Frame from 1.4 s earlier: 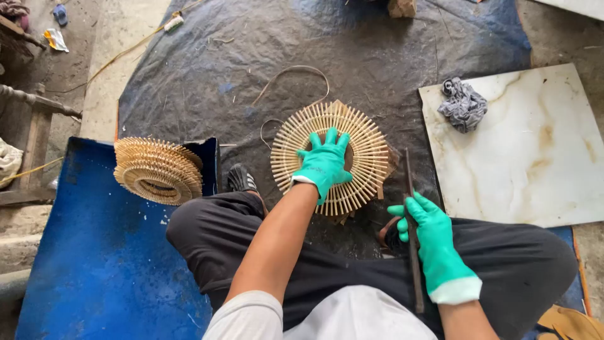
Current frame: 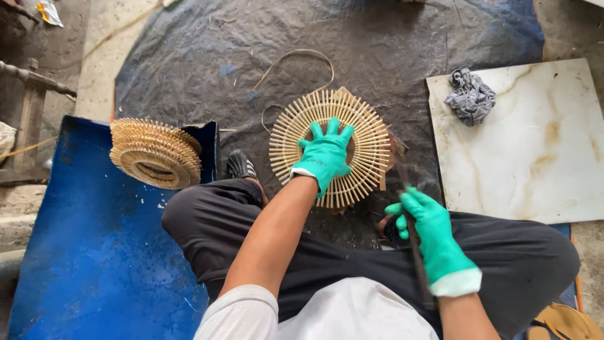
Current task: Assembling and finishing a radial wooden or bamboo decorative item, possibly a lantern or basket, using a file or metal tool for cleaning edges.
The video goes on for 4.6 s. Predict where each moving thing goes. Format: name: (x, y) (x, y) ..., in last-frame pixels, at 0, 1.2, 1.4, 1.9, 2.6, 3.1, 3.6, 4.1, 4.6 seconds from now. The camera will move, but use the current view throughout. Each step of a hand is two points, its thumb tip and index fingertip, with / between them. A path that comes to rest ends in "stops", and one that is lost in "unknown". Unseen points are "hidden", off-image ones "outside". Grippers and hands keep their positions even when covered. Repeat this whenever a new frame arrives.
long dark metal file: (415, 236) (417, 235) (415, 236) (414, 229) (416, 225) (413, 230) (412, 222) stops

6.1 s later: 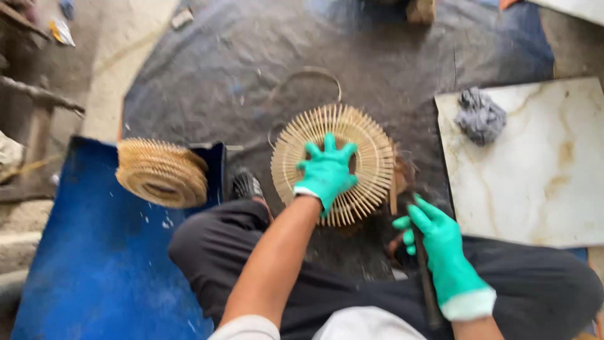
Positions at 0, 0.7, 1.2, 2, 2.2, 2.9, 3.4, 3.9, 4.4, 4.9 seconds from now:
long dark metal file: (422, 250) (423, 246) (420, 241) (421, 239) (421, 238) (426, 229) (424, 241) (419, 240) (417, 248) (415, 243)
left hand: (355, 183)/(355, 151) (348, 186)/(352, 139) (352, 180)/(356, 143) (345, 188)/(356, 141) (345, 192)/(358, 143) (337, 195)/(362, 143) (337, 194)/(359, 147) (346, 187)/(351, 136) (348, 181)/(345, 132) (342, 190)/(354, 140)

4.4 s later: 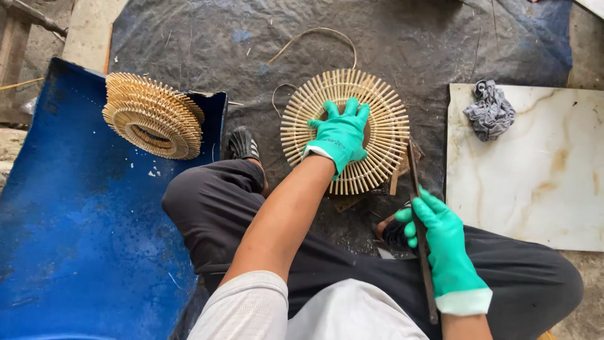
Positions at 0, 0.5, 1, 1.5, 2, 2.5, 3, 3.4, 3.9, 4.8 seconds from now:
long dark metal file: (421, 232) (420, 227) (416, 228) (420, 227) (417, 223) (418, 216) (412, 221) (404, 222) (469, 97) (464, 114)
spoked bamboo ring: (344, 131) (353, 132) (368, 129) (362, 128) (369, 128) (382, 132) (372, 139) (342, 147) (335, 138) (539, 137)
round wooden turntable mold: (343, 130) (349, 131) (353, 129) (350, 127) (355, 128) (359, 131) (351, 134) (342, 140) stops
left hand: (363, 157)/(366, 105) (355, 165)/(375, 115) (361, 161)/(369, 107) (356, 166)/(369, 109) (363, 160)/(369, 105) (366, 161)/(366, 110) (352, 162)/(326, 118) (352, 161)/(322, 129) (304, 146)/(303, 139) (400, 133)/(400, 123)
right hand: (417, 202)/(415, 190) (420, 198)/(417, 189) (414, 195)/(412, 184) (418, 197)/(415, 187) (415, 193)/(412, 184) (421, 187)/(420, 175) (413, 190)/(410, 179) (404, 194)/(404, 184) (429, 98)/(451, 81) (484, 82)/(486, 57)

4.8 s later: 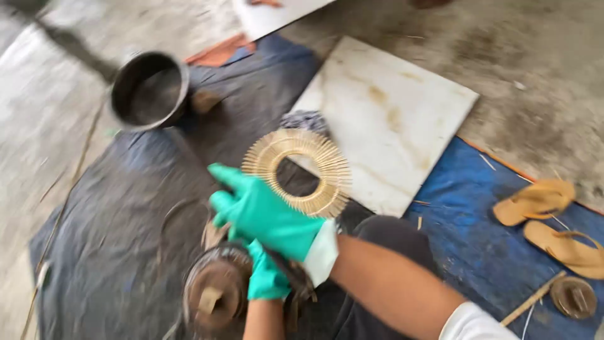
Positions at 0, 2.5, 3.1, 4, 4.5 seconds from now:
long dark metal file: (241, 215) hidden (341, 232) (376, 337) (377, 339)
spoked bamboo ring: (297, 175) hidden outside stops
spoked bamboo ring: hidden outside (256, 284) (239, 241) (246, 247)
left hand: (268, 217)/(263, 208) outside outside (227, 317)/(211, 308) (231, 322)/(213, 311)

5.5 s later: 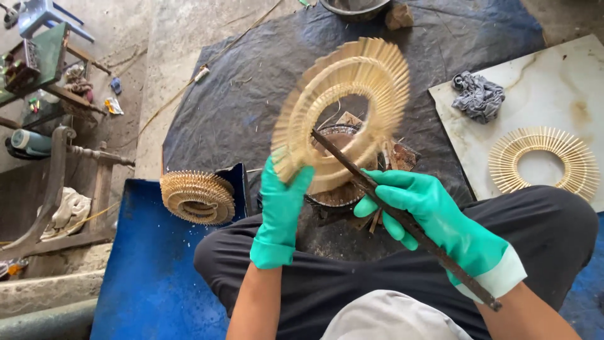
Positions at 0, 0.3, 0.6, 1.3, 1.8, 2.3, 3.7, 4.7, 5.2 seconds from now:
long dark metal file: (404, 219) (401, 209) (408, 228) (406, 222) (398, 210) (410, 217) (420, 235) (423, 236) (410, 225)
spoked bamboo ring: (340, 115) (323, 113) (327, 109) (337, 108) (326, 105) (344, 103) (329, 113) (325, 106) (333, 104)
left hand: (302, 165)/(292, 149) (295, 165)/(283, 151) (294, 163)/(285, 150) (297, 161)/(286, 147) (293, 162)/(280, 147) (300, 166)/(285, 147) (291, 162)/(280, 148) (289, 161)/(276, 146) (298, 165)/(280, 147)

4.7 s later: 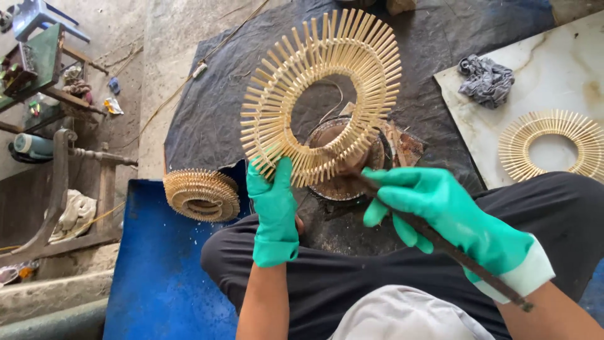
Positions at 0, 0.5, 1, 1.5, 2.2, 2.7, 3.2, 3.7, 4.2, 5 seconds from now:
long dark metal file: (427, 229) (413, 219) (404, 211) (413, 209) (411, 209) (412, 219) (430, 230) (437, 235) (434, 176) (407, 137)
spoked bamboo ring: (322, 100) (329, 98) (324, 98) (319, 98) (324, 92) (317, 103) (327, 106) (326, 113) (346, 158) (342, 158)
left hand: (287, 158)/(273, 143) (296, 162)/(277, 144) (290, 159)/(277, 146) (293, 164)/(278, 148) (290, 161)/(277, 146) (288, 161)/(275, 148) (291, 161)/(278, 147) (286, 160)/(276, 148) (318, 186)/(322, 168) (305, 180)/(295, 168)
right hand: (384, 185)/(365, 172) (380, 187)/(360, 176) (378, 187)/(363, 172) (389, 175)/(367, 165) (381, 187)/(366, 173) (379, 182)/(362, 166) (381, 189)/(365, 176) (386, 193)/(371, 178) (415, 129)/(409, 141) (389, 139)/(393, 140)

